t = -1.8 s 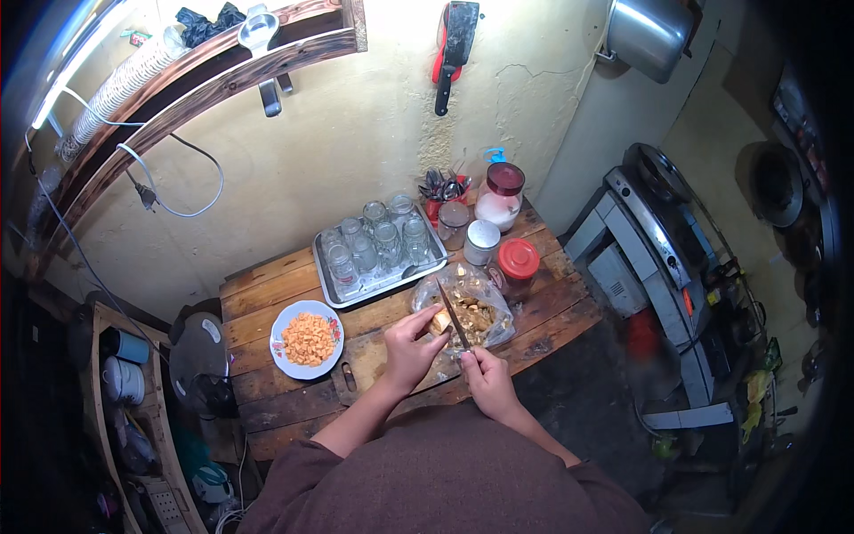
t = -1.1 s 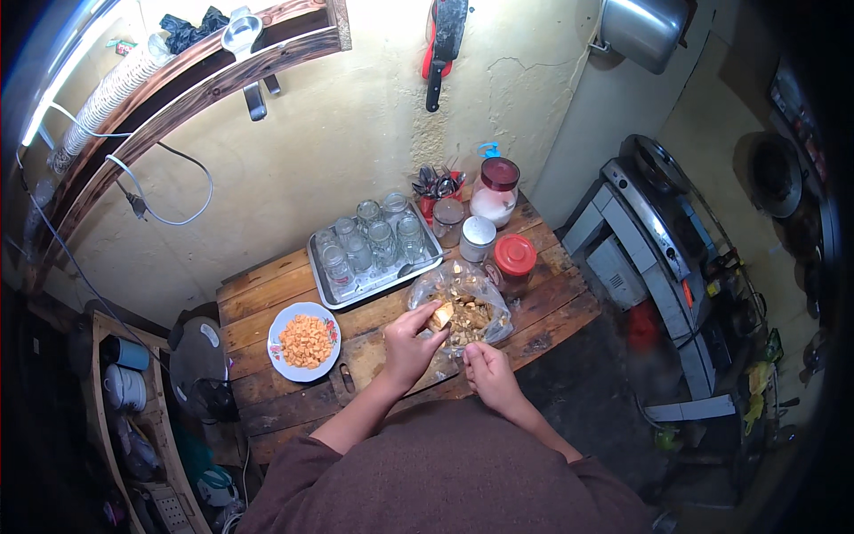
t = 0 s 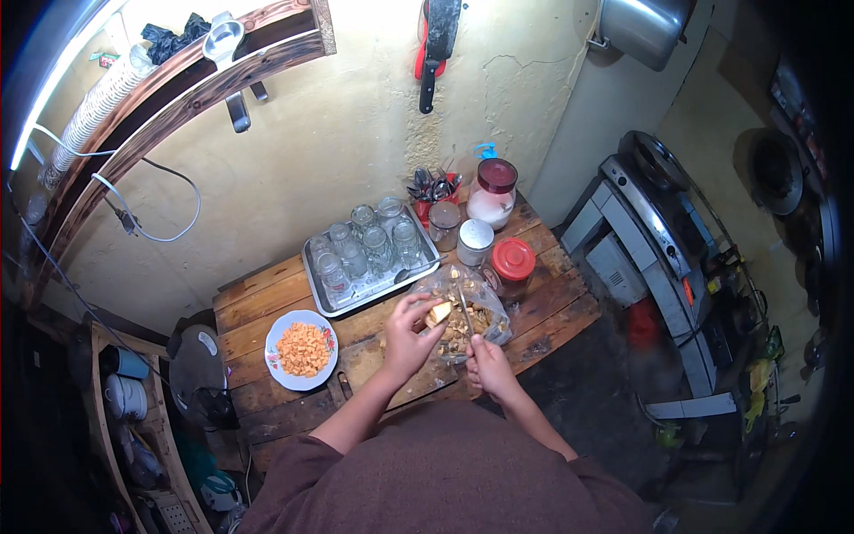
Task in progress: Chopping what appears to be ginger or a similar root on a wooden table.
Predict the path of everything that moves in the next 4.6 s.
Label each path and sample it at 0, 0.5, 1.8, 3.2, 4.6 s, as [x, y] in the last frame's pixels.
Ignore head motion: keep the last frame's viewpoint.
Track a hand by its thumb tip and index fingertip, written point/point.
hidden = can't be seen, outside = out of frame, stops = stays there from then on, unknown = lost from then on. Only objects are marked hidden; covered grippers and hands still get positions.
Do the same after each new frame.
kitchen knife: [466, 314] [452, 331] [474, 330] [462, 310] [455, 306]
peeled yellowish root piece: [439, 312] [428, 311] [445, 332] [396, 325] [361, 360]
left hand: [444, 321]/[441, 299] [417, 317]/[431, 314] [435, 324]/[449, 328] [389, 326]/[398, 323] [353, 362]/[362, 353]
right hand: [477, 331]/[471, 352] [487, 332]/[488, 353] [504, 328]/[506, 346] [478, 330]/[483, 348] [460, 326]/[475, 331]

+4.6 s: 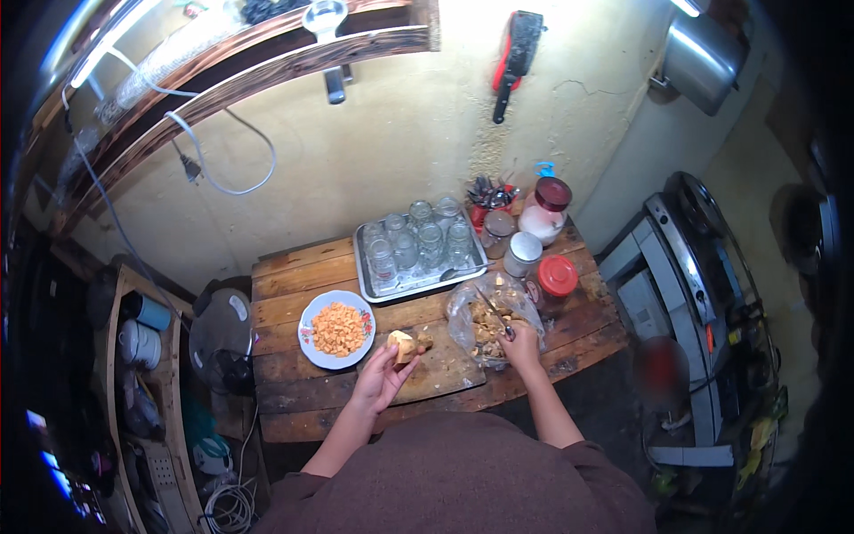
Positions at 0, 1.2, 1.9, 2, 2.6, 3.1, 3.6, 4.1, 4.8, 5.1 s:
kitchen knife: [495, 311] [488, 345] [506, 328] [511, 326] [498, 332] [505, 333] [501, 328] [497, 332] [522, 318] [501, 330]
peeled yellowish root piece: [402, 346] [480, 338] [483, 336] [480, 326] [481, 332] [486, 331] [493, 339] [485, 326] stops
left hand: [394, 346]/[403, 340] [476, 340]/[485, 338] [483, 338]/[485, 328] [479, 332]/[481, 317] [486, 338]/[487, 321] [491, 339]/[489, 324] [495, 346]/[492, 335] [489, 335]/[487, 323] stops
right hand: [497, 331]/[510, 338] [523, 352]/[522, 367] [531, 339]/[528, 354] [534, 337]/[530, 351] [528, 342]/[523, 357] [535, 341]/[527, 358] [532, 338]/[528, 355] [528, 341]/[524, 357] [541, 332]/[532, 350] [530, 337]/[527, 355]

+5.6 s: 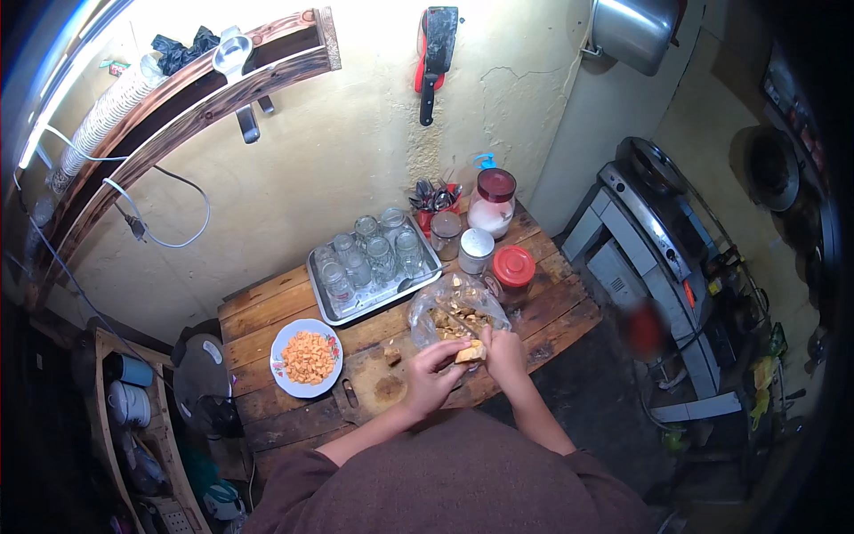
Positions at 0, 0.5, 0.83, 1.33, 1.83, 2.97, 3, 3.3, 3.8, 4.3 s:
kitchen knife: [466, 323] [471, 329] [445, 339] [450, 332] [467, 325] [465, 322] [468, 322] [482, 325] [454, 343] [469, 324]
peeled yellowish root piece: [468, 351] [435, 329] [425, 329] [429, 327] [438, 332] [464, 348] [459, 343] [446, 335] [445, 348] [452, 343]
left hand: [463, 359]/[463, 340] [425, 336]/[426, 320] [429, 343]/[426, 313] [439, 343]/[429, 310] [442, 345]/[438, 316] [466, 365]/[462, 336] [461, 360]/[457, 331] [433, 341]/[441, 321] [434, 344]/[446, 327] [435, 346]/[447, 328]
right hand: [487, 327]/[486, 345] [486, 329]/[485, 361] [476, 346]/[477, 360] [480, 340]/[482, 351] [496, 329]/[498, 347] [484, 325]/[487, 339] [488, 325]/[489, 339] [499, 330]/[497, 354] [488, 345]/[488, 356] [495, 332]/[498, 345]

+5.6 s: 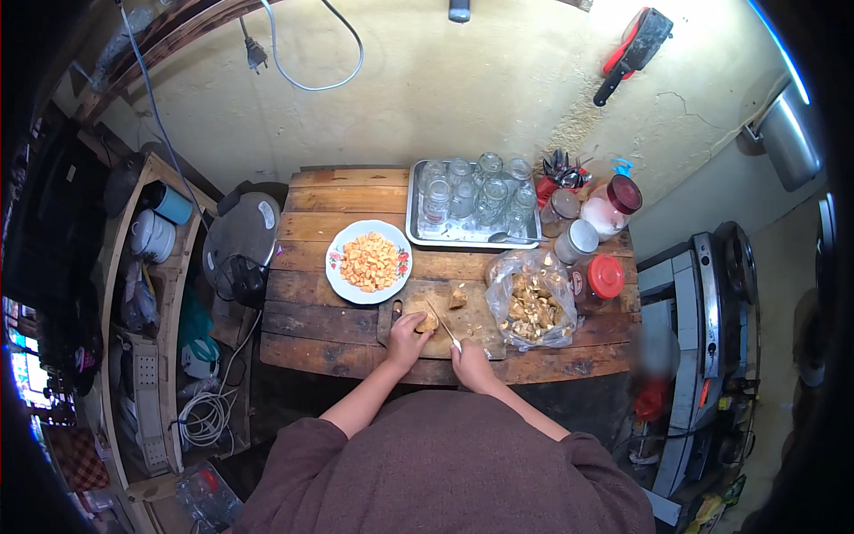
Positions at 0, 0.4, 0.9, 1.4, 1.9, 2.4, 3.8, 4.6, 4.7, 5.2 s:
kitchen knife: [444, 326] [441, 328] [441, 327] [450, 335] [446, 333] [458, 339] [448, 337] [444, 339] [445, 340] [439, 335]
right hand: [452, 346]/[460, 352] [451, 348]/[459, 352] [448, 347]/[457, 350] [456, 355]/[464, 361] [452, 355]/[461, 358] [464, 361]/[471, 365] [454, 360]/[463, 364] [449, 360]/[458, 361] stops

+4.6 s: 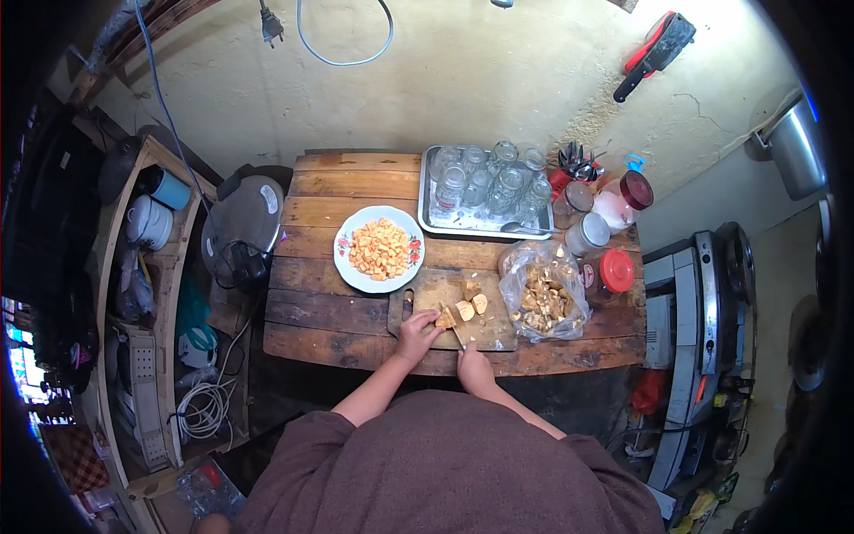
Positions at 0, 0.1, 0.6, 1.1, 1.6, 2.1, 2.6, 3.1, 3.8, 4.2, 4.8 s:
kitchen knife: [455, 330] [455, 330] [451, 325] [450, 326] [447, 321] [448, 323] [448, 331] [450, 325] [446, 330] [439, 320] [477, 318]
left hand: [442, 328]/[438, 314] [442, 328]/[438, 314] [441, 326]/[438, 312] [441, 328]/[438, 315] [440, 327]/[437, 315] [440, 327]/[436, 314] [439, 327]/[435, 318] [440, 327]/[435, 317] [438, 326]/[433, 319] [437, 325]/[431, 320] [460, 320]/[446, 304]
right hand: [459, 351]/[469, 352] [461, 353]/[470, 354] [458, 349]/[466, 352] [459, 351]/[469, 347] [454, 346]/[462, 346] [455, 347]/[463, 350] [452, 348]/[460, 350] [454, 346]/[463, 348] [448, 346]/[457, 348] [448, 344]/[456, 344] [478, 340]/[482, 344]

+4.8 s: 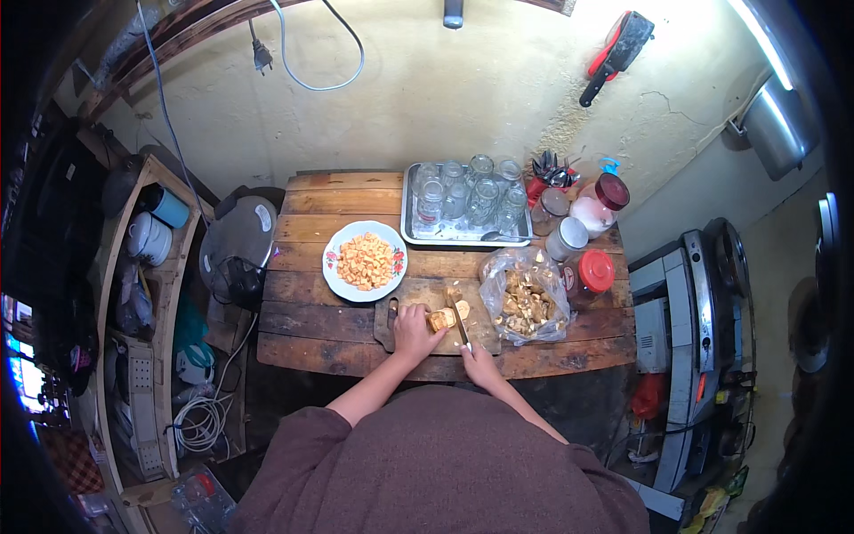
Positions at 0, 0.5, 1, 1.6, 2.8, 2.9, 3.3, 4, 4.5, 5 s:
kitchen knife: [460, 324] [471, 321] [461, 331] [459, 345] [451, 347] [455, 352] [489, 339] [521, 333] [494, 336] [441, 358]
peeled yellowish root piece: [434, 320] [429, 324] [424, 327] [434, 337] [434, 339] [434, 340] [438, 337] [447, 330] stops
left hand: [443, 326]/[428, 311] [435, 322]/[427, 299] [421, 337]/[414, 317] [430, 342]/[422, 328] [433, 344]/[429, 335] [435, 345]/[429, 331] [440, 330]/[440, 318] [502, 303]/[498, 281] [417, 324]/[418, 308] [411, 324]/[408, 314]
right hand: [462, 346]/[467, 350] [471, 341]/[475, 348] [464, 352]/[469, 355] [463, 365]/[470, 369] [462, 366]/[472, 364] [468, 370]/[478, 367] [491, 362]/[497, 366] [517, 355]/[518, 363] [497, 355]/[500, 362] [454, 366]/[461, 366]

